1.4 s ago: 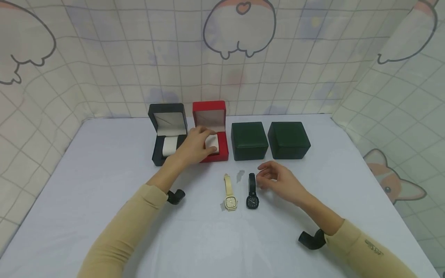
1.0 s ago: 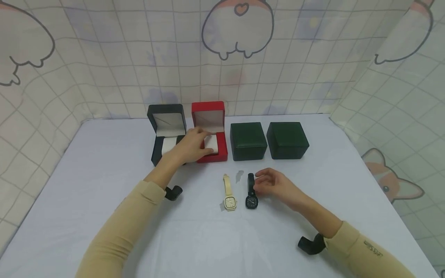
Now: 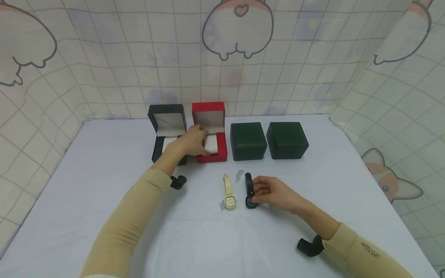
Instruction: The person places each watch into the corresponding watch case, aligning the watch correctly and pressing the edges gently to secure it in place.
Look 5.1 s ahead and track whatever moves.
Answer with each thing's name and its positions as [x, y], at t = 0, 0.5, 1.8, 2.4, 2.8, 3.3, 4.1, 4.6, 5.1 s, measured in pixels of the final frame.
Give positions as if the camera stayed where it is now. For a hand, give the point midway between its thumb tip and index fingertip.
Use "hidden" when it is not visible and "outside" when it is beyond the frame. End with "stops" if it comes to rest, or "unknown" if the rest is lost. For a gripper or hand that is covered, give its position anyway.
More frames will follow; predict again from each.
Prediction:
black wristwatch: [250, 192] [248, 190] [248, 173] [246, 162] [245, 159] [244, 157] [242, 158] [238, 159] [236, 159]
white watch cushion: [211, 144] [210, 145] [208, 139] [215, 142] [218, 150] [225, 157] stops
left hand: [209, 145] [209, 146] [208, 139] [212, 142] [217, 148] [223, 155] [227, 157] stops
right hand: [249, 192] [249, 187] [248, 169] [247, 159] [245, 156] [245, 154] [242, 155] [238, 157] [238, 163]

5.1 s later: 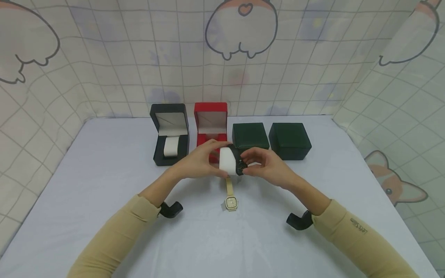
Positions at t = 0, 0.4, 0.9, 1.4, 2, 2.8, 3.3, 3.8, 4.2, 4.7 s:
black wristwatch: [238, 160] [238, 158] [239, 155] [239, 154] [242, 153] [243, 154] [243, 154] [245, 153] stops
white watch cushion: [228, 161] [227, 158] [228, 157] [228, 156] [230, 154] [231, 155] [230, 155] [233, 154] stops
right hand: [240, 163] [238, 164] [236, 159] [236, 158] [238, 157] stops

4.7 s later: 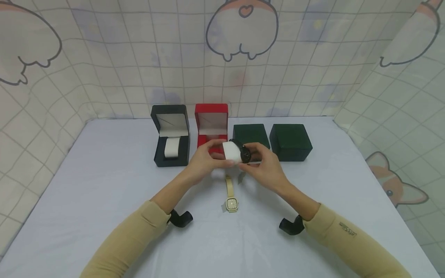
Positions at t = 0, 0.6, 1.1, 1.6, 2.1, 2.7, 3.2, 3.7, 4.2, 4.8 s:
black wristwatch: [243, 151] [245, 149] [246, 150] [244, 150] [238, 156] [239, 163] [240, 165] [237, 163] stops

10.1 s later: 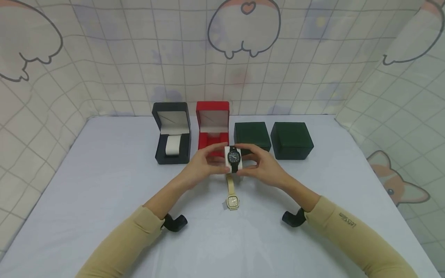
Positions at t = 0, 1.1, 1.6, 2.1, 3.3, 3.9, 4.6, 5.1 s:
black wristwatch: [234, 158] [222, 149] [216, 145] stops
white watch cushion: [233, 158] [222, 150] [216, 145] stops
left hand: [228, 155] [219, 148] [213, 144] [211, 141] [211, 142] [208, 134] [203, 115] [206, 111]
right hand: [235, 158] [230, 150] [231, 151] [230, 154] [224, 134] [230, 110] [224, 107] [220, 107]

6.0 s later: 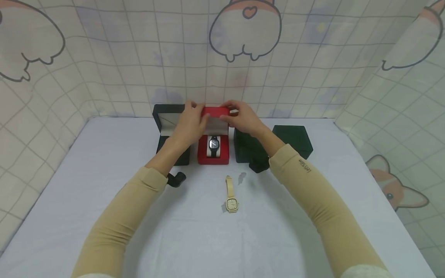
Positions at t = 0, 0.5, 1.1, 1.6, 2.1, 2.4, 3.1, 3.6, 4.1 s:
left hand: [208, 111] [209, 115] [210, 120] [210, 122] [210, 125] [210, 126] [209, 130] stops
right hand: [220, 113] [220, 117] [219, 121] [219, 121] [219, 124] [219, 126] [219, 129] stops

